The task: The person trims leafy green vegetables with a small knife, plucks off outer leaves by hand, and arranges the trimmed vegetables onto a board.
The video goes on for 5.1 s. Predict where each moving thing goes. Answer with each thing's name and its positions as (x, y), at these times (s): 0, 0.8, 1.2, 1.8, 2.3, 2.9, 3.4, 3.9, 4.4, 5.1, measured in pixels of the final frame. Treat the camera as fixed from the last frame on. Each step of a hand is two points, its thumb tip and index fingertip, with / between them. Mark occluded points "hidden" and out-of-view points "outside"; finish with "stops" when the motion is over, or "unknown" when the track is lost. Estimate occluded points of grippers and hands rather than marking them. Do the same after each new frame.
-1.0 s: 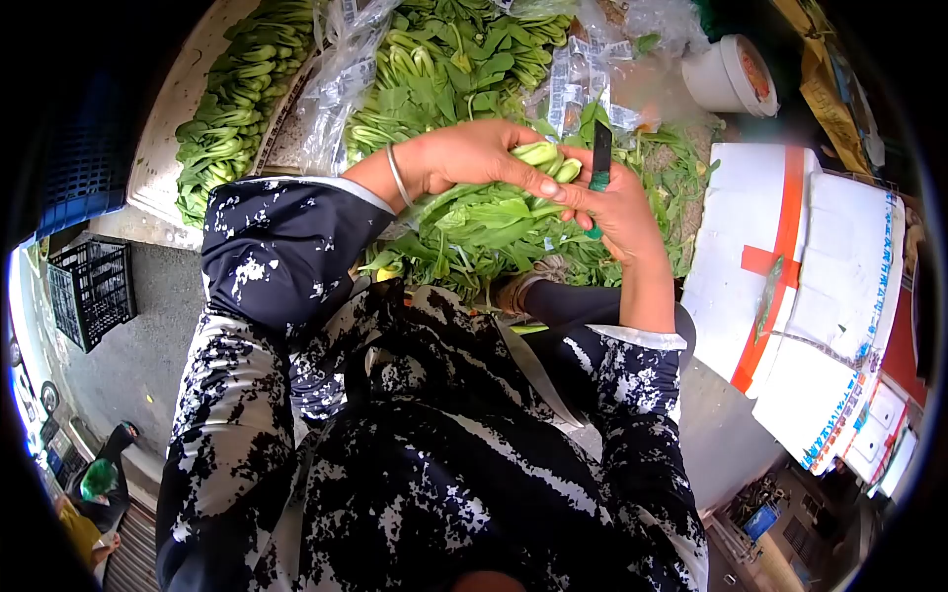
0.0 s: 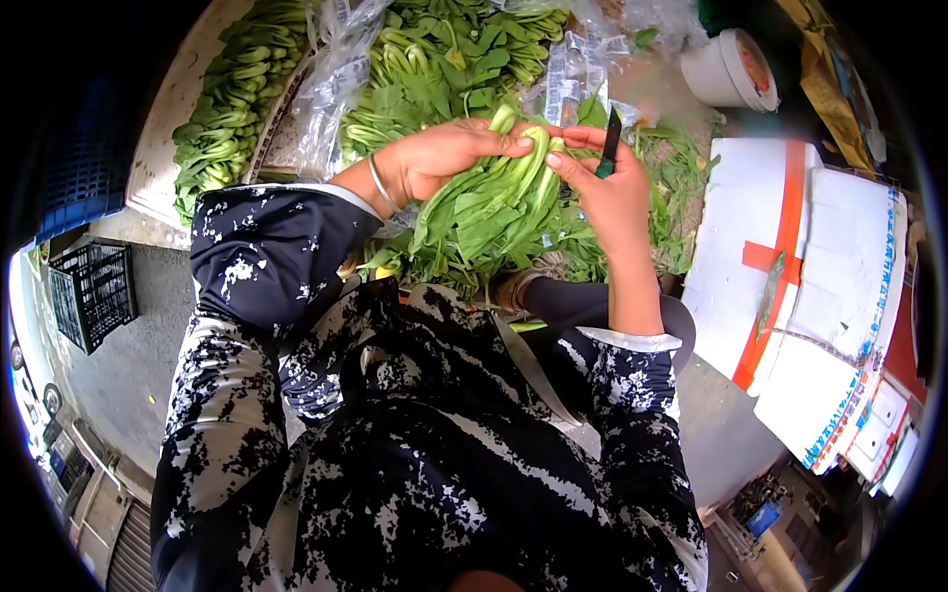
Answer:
bunch of bok choy: (496, 192) (494, 198) (481, 178) (487, 164) (486, 162) (479, 132) (494, 165) (467, 218) (491, 167) (275, 6)
small knife with green handle: (607, 157) (586, 182) (574, 173) (591, 179) (595, 184) (597, 204) (610, 171) (569, 182) (557, 160) (296, 33)
left hand: (529, 142)/(546, 144) (539, 158)/(545, 170) (521, 141)/(532, 139) (515, 126)/(529, 115) (513, 116)/(539, 118) (493, 90)/(514, 85) (533, 158)/(539, 101) (515, 233)/(564, 176) (503, 181)/(507, 123) (219, 50)/(201, 24)
right hand: (550, 157)/(559, 140) (555, 165)/(558, 167) (525, 171)/(542, 175) (555, 173)/(561, 158) (558, 187)/(567, 179) (558, 209)/(565, 206) (574, 161)/(576, 149) (527, 193)/(529, 161) (519, 164)/(523, 149) (285, 6)/(290, 10)

